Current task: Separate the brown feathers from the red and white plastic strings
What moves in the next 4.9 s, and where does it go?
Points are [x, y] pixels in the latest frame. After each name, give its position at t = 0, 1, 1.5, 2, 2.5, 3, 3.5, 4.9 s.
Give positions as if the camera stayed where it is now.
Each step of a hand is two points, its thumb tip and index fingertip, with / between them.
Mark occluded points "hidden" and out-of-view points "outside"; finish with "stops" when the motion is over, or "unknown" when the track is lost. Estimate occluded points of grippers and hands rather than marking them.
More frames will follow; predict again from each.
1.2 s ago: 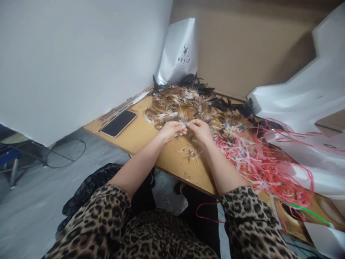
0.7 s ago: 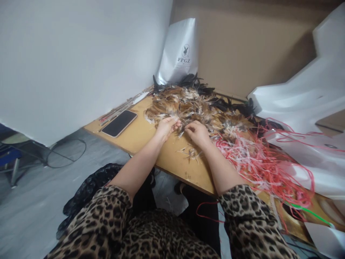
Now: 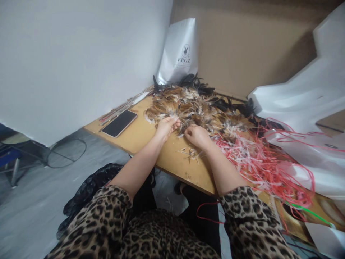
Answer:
bunch of brown feathers: [174, 115] [184, 118] [185, 117] [174, 114] [173, 114] [182, 115] [184, 116] [176, 114]
left hand: [178, 118]/[178, 119] [185, 124]/[186, 125] [186, 126]/[186, 128] [179, 118]/[178, 120] [179, 118]/[178, 120] [183, 123]/[184, 122] [184, 123]/[185, 123] [180, 120]/[180, 121]
right hand: [188, 134]/[186, 135] [188, 123]/[189, 125] [187, 124]/[188, 125] [186, 129]/[183, 128] [187, 126]/[186, 126] [191, 123]/[192, 123] [188, 123]/[188, 123] [184, 131]/[182, 132]

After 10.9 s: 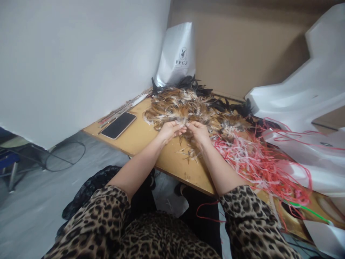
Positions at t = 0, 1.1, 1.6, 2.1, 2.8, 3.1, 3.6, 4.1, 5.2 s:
bunch of brown feathers: [183, 117] [185, 120] [187, 121] [176, 117] [176, 116] [181, 118] [183, 119] [183, 118] [177, 116]
left hand: [184, 125]/[184, 126] [187, 131]/[186, 133] [187, 131]/[187, 134] [181, 123]/[182, 124] [181, 122]/[181, 123] [183, 126]/[184, 127] [185, 128]/[185, 129] [185, 128]/[185, 130] [182, 123]/[182, 125]
right hand: [186, 123]/[189, 127] [184, 127]/[187, 130] [185, 126]/[189, 130] [188, 129]/[188, 131] [189, 134]/[190, 136] [190, 126]/[191, 128] [187, 127]/[187, 128] [186, 125]/[187, 126] [190, 124]/[190, 125]

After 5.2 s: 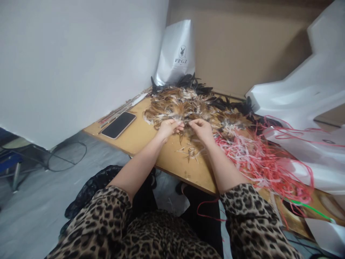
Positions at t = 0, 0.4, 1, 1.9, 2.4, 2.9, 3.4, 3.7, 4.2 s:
bunch of brown feathers: [177, 115] [174, 115] [173, 114] [181, 116] [181, 116] [180, 119] [184, 118] stops
left hand: [182, 122]/[182, 124] [180, 120]/[180, 122] [178, 120]/[180, 121] [184, 125]/[185, 125] [183, 125]/[183, 127] [182, 128]/[183, 128] [186, 128]/[186, 129] stops
right hand: [190, 123]/[190, 124] [184, 132]/[181, 130] [187, 128]/[183, 126] [190, 119]/[191, 123] [185, 123]/[187, 124] [185, 128]/[186, 125] [185, 124]/[189, 127] stops

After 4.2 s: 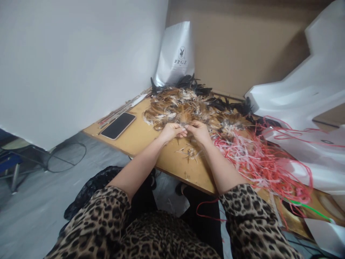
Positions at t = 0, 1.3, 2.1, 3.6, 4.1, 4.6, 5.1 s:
bunch of brown feathers: [185, 119] [174, 114] [184, 117] [186, 118] [187, 119] [182, 117] [183, 118]
left hand: [187, 129]/[186, 132] [179, 120]/[179, 121] [183, 128]/[184, 126] [186, 128]/[185, 130] [187, 129]/[186, 133] [184, 125]/[185, 126] [185, 127]/[187, 128]

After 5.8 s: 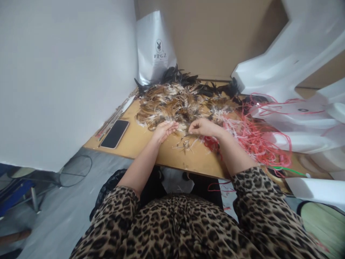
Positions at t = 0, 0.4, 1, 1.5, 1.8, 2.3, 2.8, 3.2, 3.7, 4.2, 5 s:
bunch of brown feathers: [169, 117] [170, 117] [170, 117] [170, 117] [169, 116] [177, 123] [180, 121] [184, 124] [184, 124] [190, 127] [180, 133]
small pale brown feather: hidden [189, 137] [183, 130] [190, 128] [185, 129] hidden hidden hidden hidden hidden hidden
left hand: [174, 123]/[175, 123] [174, 123]/[175, 123] [174, 126]/[176, 126] [174, 124]/[176, 124] [173, 124]/[177, 123] [180, 131]/[182, 133] [179, 127]/[178, 129] [183, 132]/[181, 135] [182, 132]/[179, 136] [187, 134]/[184, 138] [183, 136]/[181, 140]
right hand: [190, 133]/[190, 134] [196, 145]/[194, 144] [188, 131]/[188, 132] [192, 125]/[193, 126] [188, 128]/[189, 128] [182, 130]/[183, 131] [186, 127]/[186, 129] [184, 126]/[185, 129] [185, 129]/[187, 131] [186, 128]/[187, 129] [182, 130]/[183, 133]

